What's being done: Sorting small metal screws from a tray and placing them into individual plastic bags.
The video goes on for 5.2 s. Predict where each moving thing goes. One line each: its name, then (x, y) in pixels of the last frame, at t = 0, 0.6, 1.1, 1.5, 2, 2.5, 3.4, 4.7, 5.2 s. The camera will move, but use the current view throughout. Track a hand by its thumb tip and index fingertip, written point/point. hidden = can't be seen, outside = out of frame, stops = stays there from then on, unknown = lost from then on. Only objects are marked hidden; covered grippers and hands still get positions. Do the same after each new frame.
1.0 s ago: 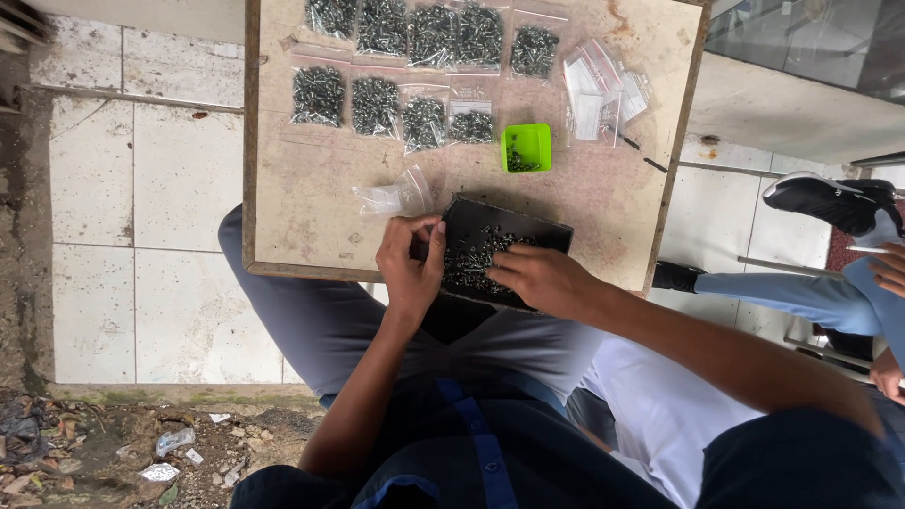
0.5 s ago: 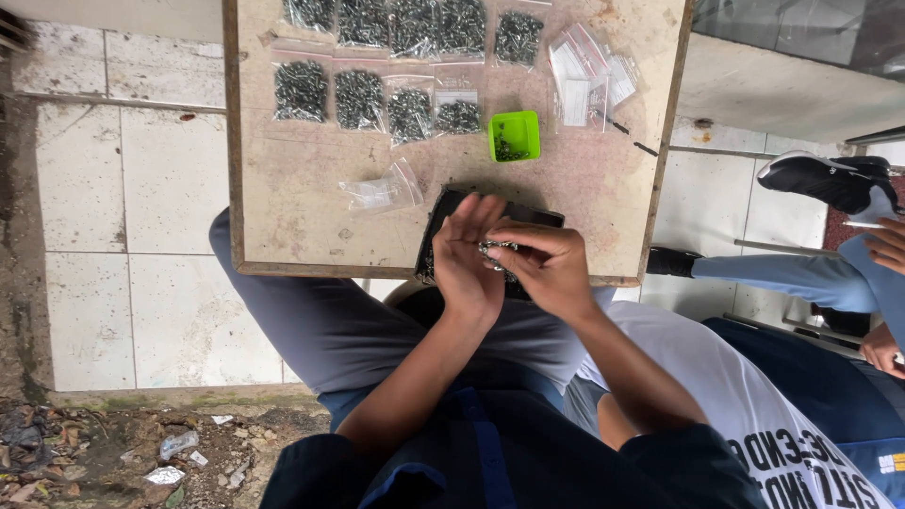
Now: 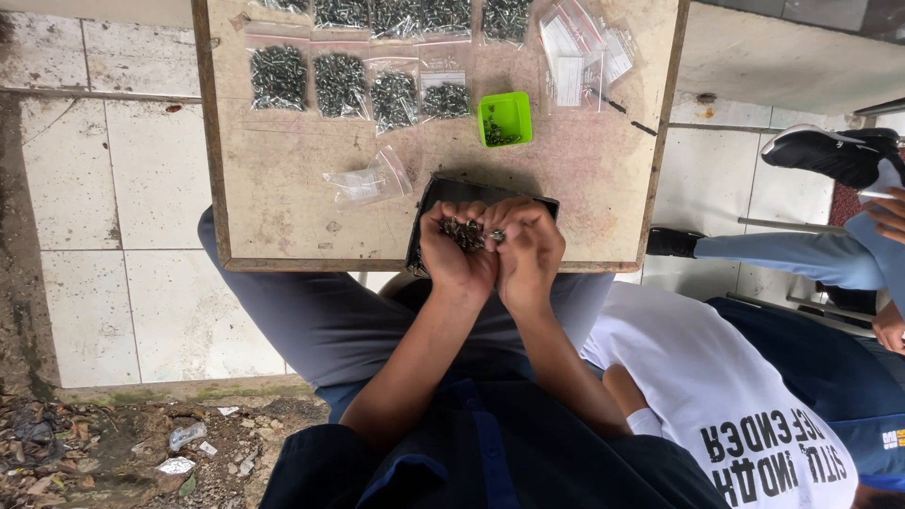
handful of small metal screws: (468, 235) (493, 219) (498, 227) (470, 238) (445, 250) (435, 236) hidden hidden hidden
left hand: (436, 200)/(450, 214) (476, 228)/(486, 283) (555, 259)/(536, 297) (433, 228)/(442, 275) (480, 249)/(436, 275) (486, 241)/(427, 245) (488, 95)/(488, 142) (488, 76)/(484, 111) (486, 76)/(487, 110)
right hand: (512, 215)/(502, 228) (507, 195)/(504, 207) (493, 207)/(492, 215) (511, 195)/(511, 228) (518, 188)/(527, 225) (494, 201)/(498, 228) (551, 81)/(523, 123) (517, 90)/(508, 86) (540, 88)/(518, 82)

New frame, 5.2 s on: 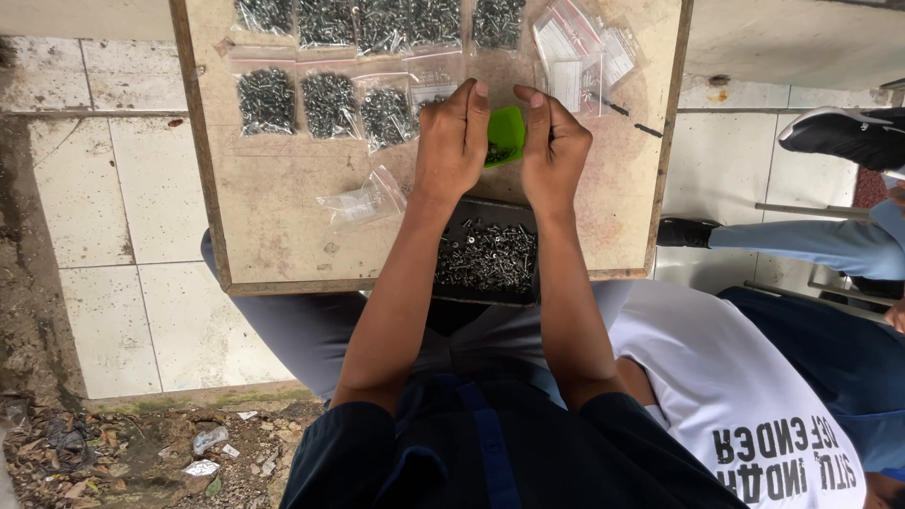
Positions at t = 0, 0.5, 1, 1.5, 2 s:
left hand: (480, 90)/(484, 123) (458, 79)/(478, 128) (462, 77)/(476, 125) (473, 79)/(481, 129) (471, 77)/(483, 127)
right hand: (538, 99)/(516, 91) (544, 96)/(513, 97) (510, 121)/(491, 129) (508, 154)/(498, 142) (497, 156)/(487, 146)

